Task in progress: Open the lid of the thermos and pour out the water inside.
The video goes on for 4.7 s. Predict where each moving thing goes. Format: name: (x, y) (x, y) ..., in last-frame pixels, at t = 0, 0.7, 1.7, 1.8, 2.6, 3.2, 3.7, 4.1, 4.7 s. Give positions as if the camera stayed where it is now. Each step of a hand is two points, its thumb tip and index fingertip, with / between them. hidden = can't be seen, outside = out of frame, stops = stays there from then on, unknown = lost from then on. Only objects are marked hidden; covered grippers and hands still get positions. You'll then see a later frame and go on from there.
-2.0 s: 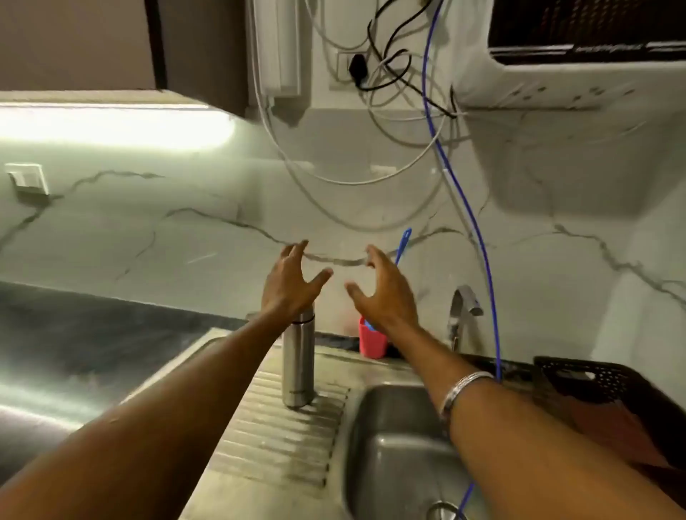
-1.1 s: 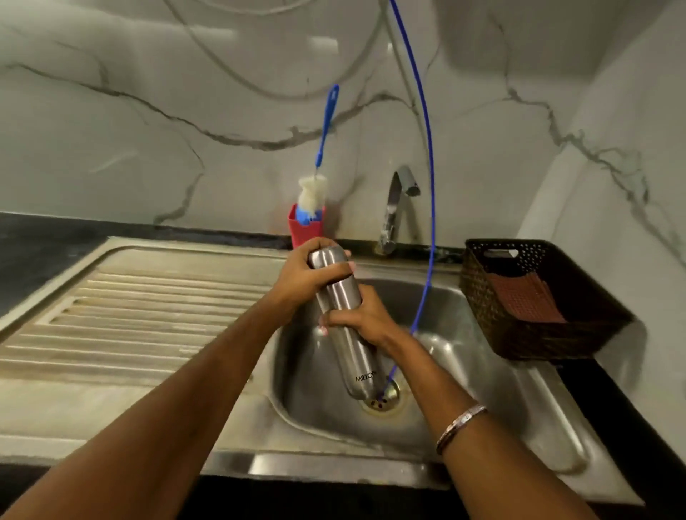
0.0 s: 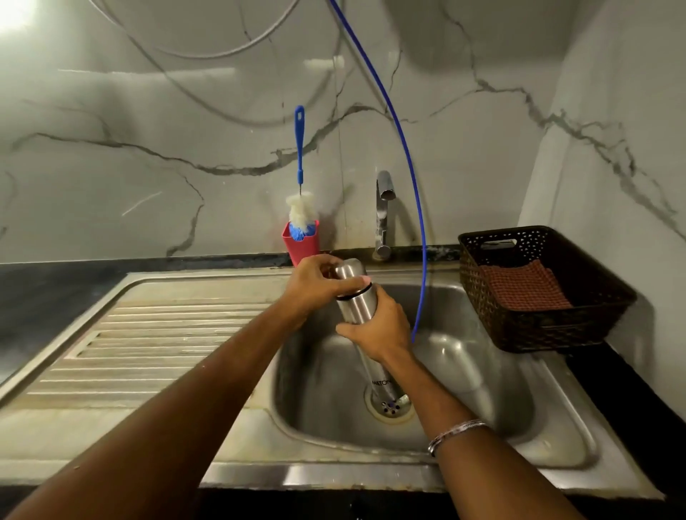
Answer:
stainless steel thermos body: (372, 345) (372, 347) (369, 353) (371, 355) (366, 358) (356, 359) (356, 361) (380, 346) (376, 350)
steel thermos cup lid: (350, 278) (344, 284) (341, 289) (343, 290) (225, 378) (220, 381) (215, 384) stops
black thermos stopper: hidden hidden hidden hidden (335, 291) (329, 290) (343, 282) (359, 276) (347, 287)
left hand: (365, 277)/(345, 261) (366, 277)/(362, 266) (362, 282)/(358, 264) (349, 290)/(359, 274) (244, 372)/(255, 352) (341, 292)/(335, 267) (374, 286)/(369, 266) (379, 287)/(377, 262) (350, 291)/(362, 279)
right hand: (334, 328)/(357, 291) (335, 336)/(351, 300) (332, 339)/(348, 302) (333, 340)/(348, 306) (332, 348)/(347, 319) (325, 352)/(333, 315) (329, 349)/(339, 318) (348, 332)/(361, 299) (340, 342)/(355, 304)

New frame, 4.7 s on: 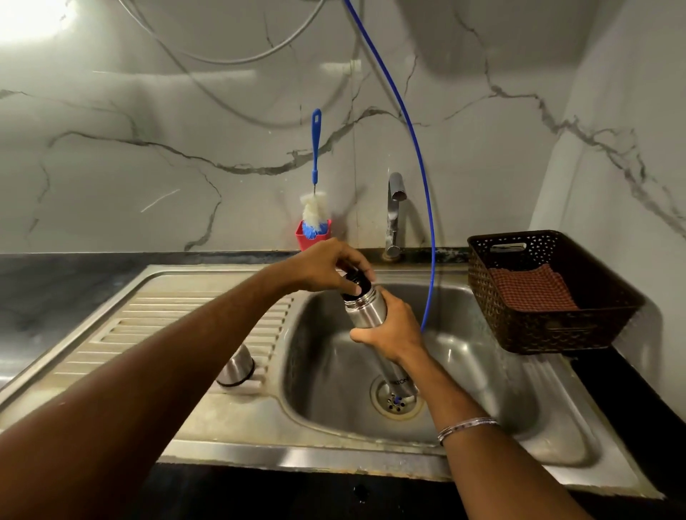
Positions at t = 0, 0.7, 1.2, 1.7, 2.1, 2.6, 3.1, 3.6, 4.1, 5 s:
stainless steel thermos body: (383, 345) (379, 346) (379, 347) (377, 348) (377, 348) (375, 345) (377, 346) (378, 345) (407, 364) (403, 378)
black thermos stopper: (357, 283) (353, 286) (348, 290) (347, 291) (348, 288) (337, 280) (261, 316) (252, 325) stops
left hand: (360, 287)/(372, 276) (369, 277)/(360, 274) (365, 278)/(364, 274) (364, 281)/(356, 275) (364, 273)/(351, 272) (350, 268)/(348, 262) (264, 324)/(272, 307) (271, 323)/(277, 293) (299, 347)/(309, 322) (297, 356)/(311, 339)
right hand: (349, 336)/(364, 301) (346, 337)/(360, 299) (347, 341)/(358, 303) (345, 341)/(356, 302) (345, 341)/(356, 305) (344, 342)/(356, 304) (345, 343)/(357, 309) (348, 344)/(359, 311) (375, 376)/(380, 344) (371, 393)/(379, 361)

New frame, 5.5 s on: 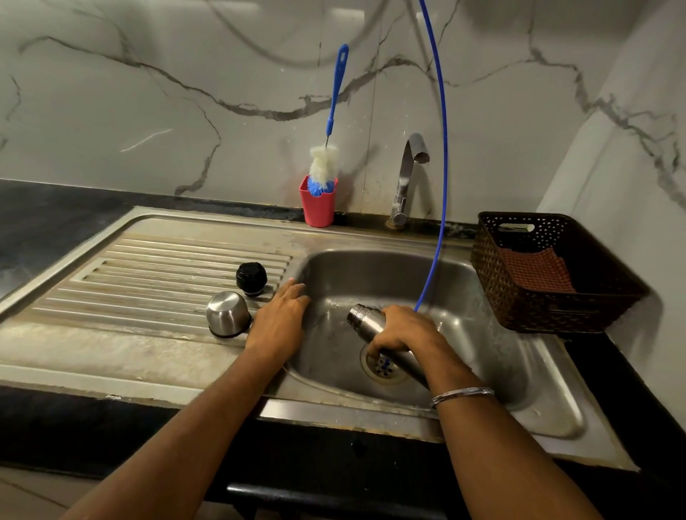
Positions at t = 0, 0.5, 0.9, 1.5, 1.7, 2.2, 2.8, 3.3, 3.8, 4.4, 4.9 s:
stainless steel thermos body: (399, 344) (400, 346) (400, 347) (401, 349) (401, 349) (417, 357) (432, 363) (433, 361) (400, 292) (421, 277) (423, 275)
left hand: (296, 316)/(309, 292) (297, 320)/(310, 306) (298, 320)/(309, 308) (294, 320)/(308, 309) (295, 319)/(308, 307) (294, 321)/(310, 309) (293, 320)/(309, 308) (291, 320)/(307, 308) (292, 314)/(303, 300) stops
right hand: (366, 356)/(378, 327) (366, 353)/(381, 329) (366, 354)/(382, 330) (367, 354)/(383, 330) (366, 356)/(383, 332) (378, 365)/(397, 342) (397, 377)/(409, 360) (401, 380)/(411, 361) (373, 297)/(373, 298) (390, 297)/(384, 293) (385, 302)/(381, 294)

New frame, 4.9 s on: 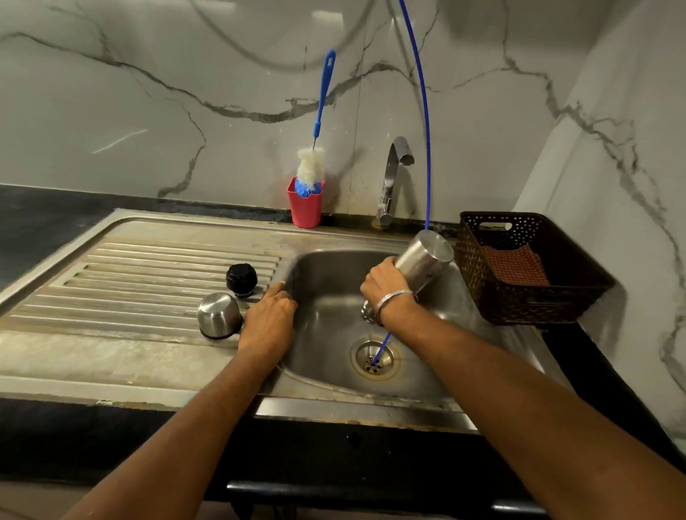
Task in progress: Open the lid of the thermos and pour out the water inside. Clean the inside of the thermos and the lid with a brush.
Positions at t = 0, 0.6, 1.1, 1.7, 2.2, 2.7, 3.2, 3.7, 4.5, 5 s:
stainless steel thermos body: (411, 272) (348, 290) (328, 279) (329, 280) (333, 283) (335, 286) (332, 294) (333, 298) (338, 314) (341, 314)
blue and white bottle brush: (315, 140) (315, 140) (312, 137) (308, 119) (315, 131) (314, 119) (354, 90) (362, 118) (370, 182) (358, 248)
left hand: (284, 315)/(292, 303) (351, 270)/(334, 258) (346, 268)/(326, 248) (349, 271)/(332, 250) (353, 275)/(336, 252) (355, 279)/(339, 253) (352, 282)/(336, 262) (354, 284)/(336, 260) (360, 307)/(349, 280) (360, 314)/(355, 280)
right hand: (375, 299)/(370, 291) (341, 297)/(333, 262) (306, 124)/(307, 126) (299, 108)/(310, 107) (313, 121)/(314, 117) (319, 112)/(308, 106) (358, 62)/(350, 61) (360, 96)/(359, 96) (367, 169)/(373, 165) (344, 243)/(359, 237)

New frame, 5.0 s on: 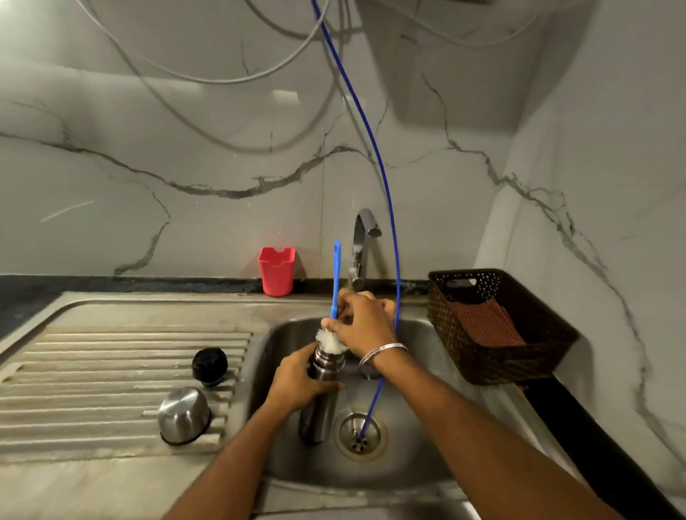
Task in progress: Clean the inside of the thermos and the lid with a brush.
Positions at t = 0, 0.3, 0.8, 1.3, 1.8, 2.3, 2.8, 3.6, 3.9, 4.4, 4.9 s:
stainless steel thermos body: (320, 395) (319, 402) (322, 402) (312, 386) (308, 379) (302, 387) (309, 388) (309, 386) (310, 385) (313, 379) (312, 378)
blue and white bottle brush: (333, 322) (330, 338) (339, 343) (337, 351) (336, 356) (343, 367) (357, 387) (368, 394) (376, 391) (360, 380) (369, 383)
left hand: (341, 392)/(333, 355) (340, 398)/(331, 357) (348, 402)/(339, 356) (338, 398)/(328, 346) (331, 391)/(321, 337) (331, 405)/(333, 347) (341, 411)/(346, 361) (340, 408)/(350, 368) (335, 408)/(343, 371) (346, 404)/(353, 357) (350, 399)/(363, 362)
right hand: (320, 320)/(334, 311) (318, 334)/(333, 331) (318, 334)/(332, 281) (364, 309)/(364, 311) (359, 332)/(374, 328) (365, 343)/(379, 347) (367, 391)/(375, 389) (382, 398)/(388, 398) (388, 388)/(400, 384) (376, 378)/(377, 373) (384, 386)/(395, 376)

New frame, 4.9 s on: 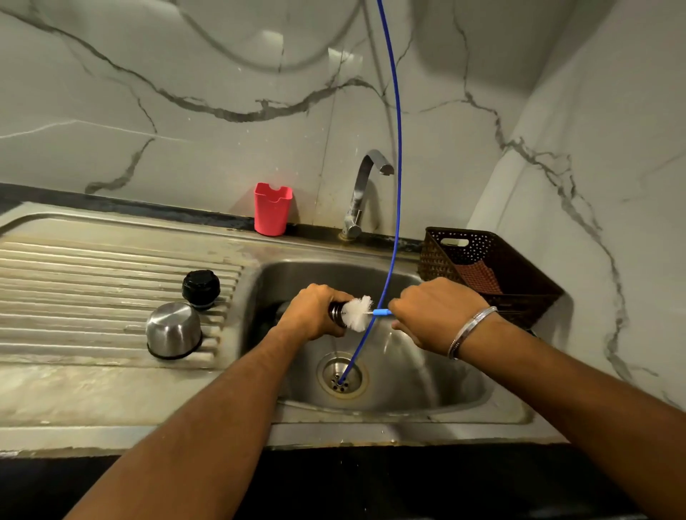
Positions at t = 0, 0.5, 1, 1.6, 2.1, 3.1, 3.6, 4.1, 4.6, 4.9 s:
blue and white bottle brush: (371, 313) (367, 312) (374, 315) (376, 295) (349, 308) (358, 322) (369, 319) (362, 323) (372, 333) (391, 326)
left hand: (342, 335)/(357, 302) (342, 334)/(352, 302) (340, 339)/(351, 307) (339, 331)/(342, 303) (336, 334)/(342, 301) (332, 349)/(345, 313) (331, 347)/(343, 312) (334, 346)/(344, 314) (330, 356)/(344, 325) (328, 351)/(341, 319)
right hand: (387, 315)/(396, 309) (381, 310)/(375, 309) (381, 313)/(379, 309) (383, 276)/(385, 285) (357, 308)/(353, 306) (361, 320)/(362, 314) (384, 315)/(387, 324) (367, 321)/(358, 315) (375, 342)/(374, 347) (390, 329)/(395, 323)

